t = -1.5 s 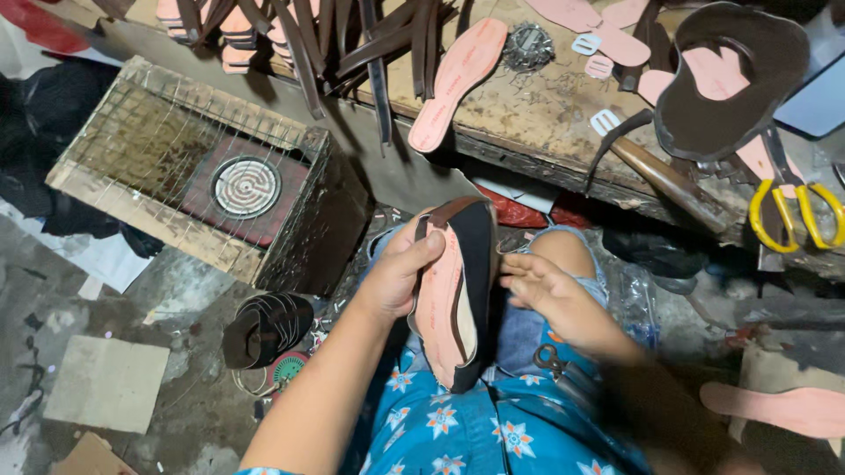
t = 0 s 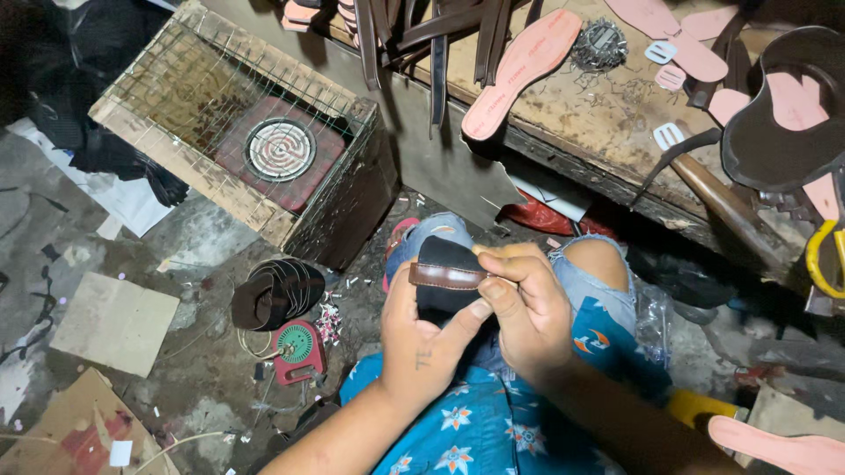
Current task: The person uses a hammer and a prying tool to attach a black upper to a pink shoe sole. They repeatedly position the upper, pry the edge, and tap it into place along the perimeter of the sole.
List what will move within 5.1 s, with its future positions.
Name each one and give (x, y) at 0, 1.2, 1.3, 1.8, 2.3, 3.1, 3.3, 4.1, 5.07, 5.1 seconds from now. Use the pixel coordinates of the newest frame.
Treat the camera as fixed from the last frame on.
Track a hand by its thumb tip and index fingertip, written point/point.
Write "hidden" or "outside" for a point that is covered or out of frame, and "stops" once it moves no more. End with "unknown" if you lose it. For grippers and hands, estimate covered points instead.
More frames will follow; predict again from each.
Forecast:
black shoe with pink sole on a wooden last: (449, 280) (465, 312) (466, 313) (458, 291) (493, 221) (514, 269) (518, 269) (503, 265) (512, 260) (511, 260)
metal pincers: hidden hidden hidden hidden hidden (575, 384) (593, 385) (577, 298) (564, 296) (564, 294)
left hand: (486, 300)/(458, 268) (439, 254)/(462, 249) (440, 256)/(464, 248) (433, 266)/(450, 250) (490, 254)/(464, 216) (528, 251)/(517, 244) (536, 244)/(513, 240) (536, 294)/(547, 260) (531, 257)/(517, 244) (531, 255)/(518, 242)
right hand: (486, 285)/(482, 265) (449, 268)/(441, 242) (450, 269)/(443, 247) (537, 381)/(529, 324) (546, 292)/(600, 206) (558, 410)/(583, 367) (569, 401)/(586, 383) (569, 314)/(578, 296) stops

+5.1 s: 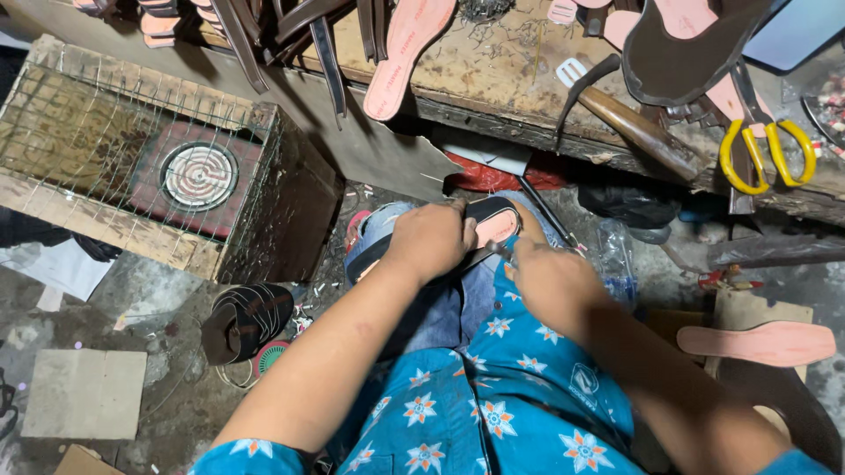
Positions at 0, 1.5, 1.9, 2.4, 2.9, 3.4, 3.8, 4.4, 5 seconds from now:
black shoe with pink sole on a wooden last: (456, 234) (432, 237) (438, 236) (437, 234) (440, 233) (439, 229) (446, 227) stops
metal pincers: (507, 256) (431, 281) (430, 278) (426, 275) (429, 269) (430, 260) (444, 265) (440, 256) (454, 254)
left hand: (472, 224)/(458, 214) (425, 280)/(429, 224) (430, 283)/(436, 226) (423, 258)/(428, 226) (421, 254)/(422, 221) (425, 247)/(424, 218) (428, 273)/(441, 232) (434, 252)/(436, 219) (432, 259)/(436, 225)
right hand: (518, 268)/(527, 256) (453, 293)/(451, 257) (479, 286)/(469, 262) (474, 287)/(471, 271) (469, 287)/(468, 274) (465, 282)/(463, 268) (469, 284)/(473, 261) (476, 268)/(466, 247) (468, 283)/(469, 267)

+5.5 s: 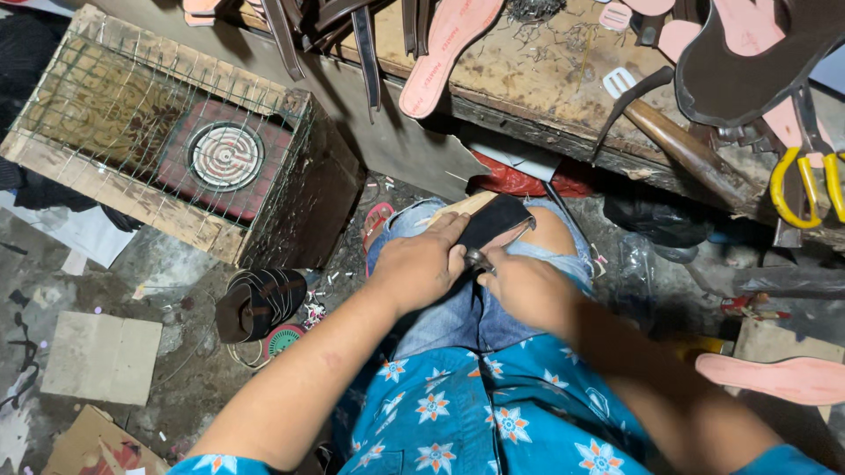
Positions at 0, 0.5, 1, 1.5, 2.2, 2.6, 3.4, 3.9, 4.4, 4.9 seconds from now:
black shoe with pink sole on a wooden last: (473, 227) (477, 236) (467, 244) (477, 261) (476, 256) (476, 254) (476, 251) (480, 244) (474, 239) (463, 242)
metal pincers: (485, 264) (537, 358) (528, 355) stops
hammer with wooden handle: (673, 140) (673, 140) (661, 129) (566, 234) (549, 263) (505, 260) (513, 272) (545, 251) (556, 244) (510, 248)
left hand: (461, 251)/(461, 215) (471, 257)/(464, 216) (425, 288)/(425, 250) (434, 295)/(434, 263) (436, 287)/(439, 259) (441, 287)/(445, 258) (444, 281)/(449, 258) (442, 274)/(447, 249) (433, 271)/(437, 223) (431, 274)/(438, 226)
right hand: (483, 280)/(491, 262) (533, 362)/(538, 325) (646, 150)/(673, 120) (568, 255)/(567, 212) (555, 272)/(553, 250) (514, 273)/(508, 244) (482, 296)/(495, 272) (547, 271)/(549, 254) (558, 261)/(562, 218) (508, 268)/(502, 230)

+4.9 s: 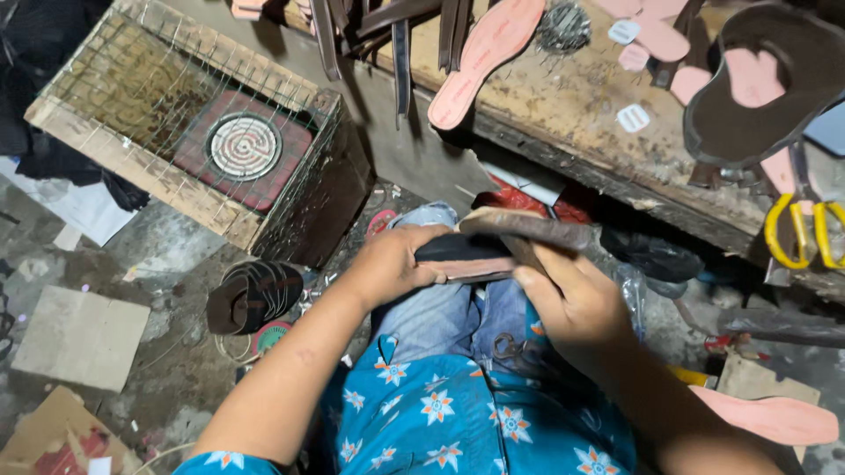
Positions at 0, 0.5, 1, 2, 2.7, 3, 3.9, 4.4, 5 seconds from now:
black shoe with pink sole on a wooden last: (473, 252) (457, 213) (467, 218) (484, 241) (489, 246) (489, 247) (497, 235) stops
metal pincers: (533, 354) (533, 354) (533, 354) (518, 312) (472, 295) (475, 299) (485, 287) (482, 291) (474, 288)
hammer with wooden handle: (531, 256) (639, 136) (659, 161) stops
left hand: (438, 280)/(450, 234) (423, 259)/(425, 226) (406, 236)/(380, 164) (430, 271)/(442, 244) (434, 284)/(446, 258) (434, 286)/(447, 259) (457, 260)/(472, 228) (441, 287)/(463, 245) (449, 269)/(463, 234)
right hand: (519, 279)/(515, 243) (642, 160)/(645, 121) (518, 291)/(511, 241) (512, 340)/(497, 312) (471, 320)/(478, 280) (478, 324)/(491, 308) (505, 299)/(505, 290) (488, 310)/(494, 286) (483, 306)/(494, 300)

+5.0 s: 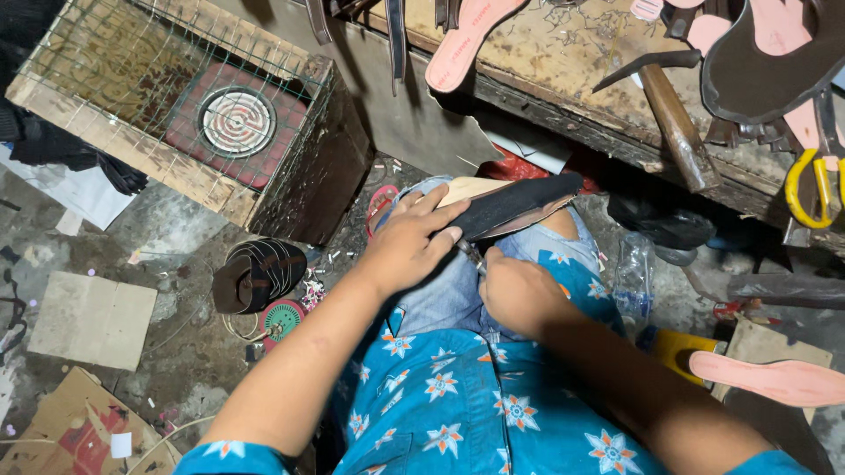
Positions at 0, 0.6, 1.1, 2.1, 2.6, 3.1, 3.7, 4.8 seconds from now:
black shoe with pink sole on a wooden last: (496, 207) (498, 206) (502, 213) (505, 209) (458, 187) (457, 197) (457, 197) (500, 210)
metal pincers: (477, 259) (507, 247) (506, 260) (518, 248) (521, 271) (481, 229) (481, 231) (513, 246)
left hand: (451, 241)/(465, 204) (460, 241)/(471, 198) (457, 245)/(471, 204) (485, 242)/(481, 189) (444, 227)/(421, 178) (454, 245)/(437, 186) (453, 247)/(437, 188) (486, 236)/(483, 188)
right hand: (487, 278)/(498, 272) (527, 267)/(530, 244) (517, 284)/(530, 273) (540, 273)/(544, 254) (498, 261)/(493, 261) (492, 250)/(496, 235) (496, 251)/(501, 236) (527, 265)/(531, 251)

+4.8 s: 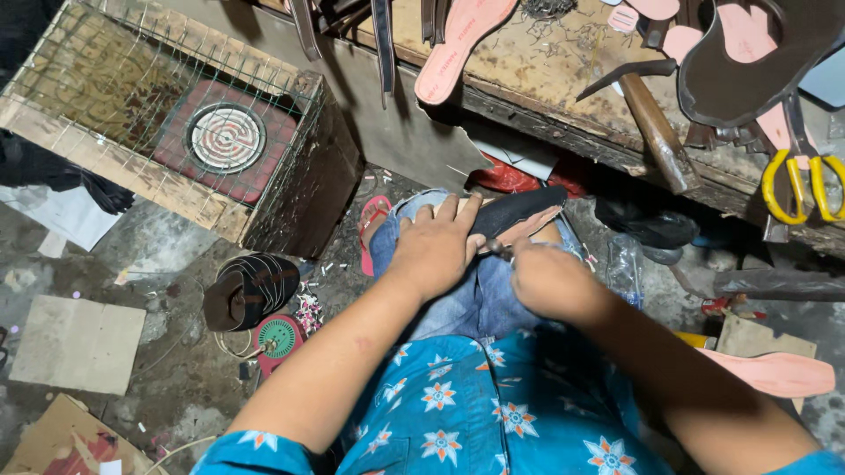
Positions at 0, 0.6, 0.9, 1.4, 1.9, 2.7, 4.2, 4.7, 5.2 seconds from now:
metal pincers: (506, 252) (516, 245) (523, 252) (532, 235) (534, 236) (542, 233) (552, 251) (549, 339) (557, 350)
left hand: (479, 244)/(473, 196) (487, 243)/(474, 191) (487, 245)/(479, 196) (498, 241)/(480, 194) (496, 238)/(479, 196) (514, 237)/(493, 197) (528, 242)/(510, 207) (522, 243)/(504, 208) (503, 256)/(487, 191)
right hand: (519, 270)/(523, 256) (518, 257)/(527, 243) (534, 266)/(538, 256) (547, 257)/(546, 234) (535, 244)/(539, 226) (556, 263)/(560, 244) (561, 269)/(554, 249) (538, 331)/(562, 296) (635, 158)/(662, 125)

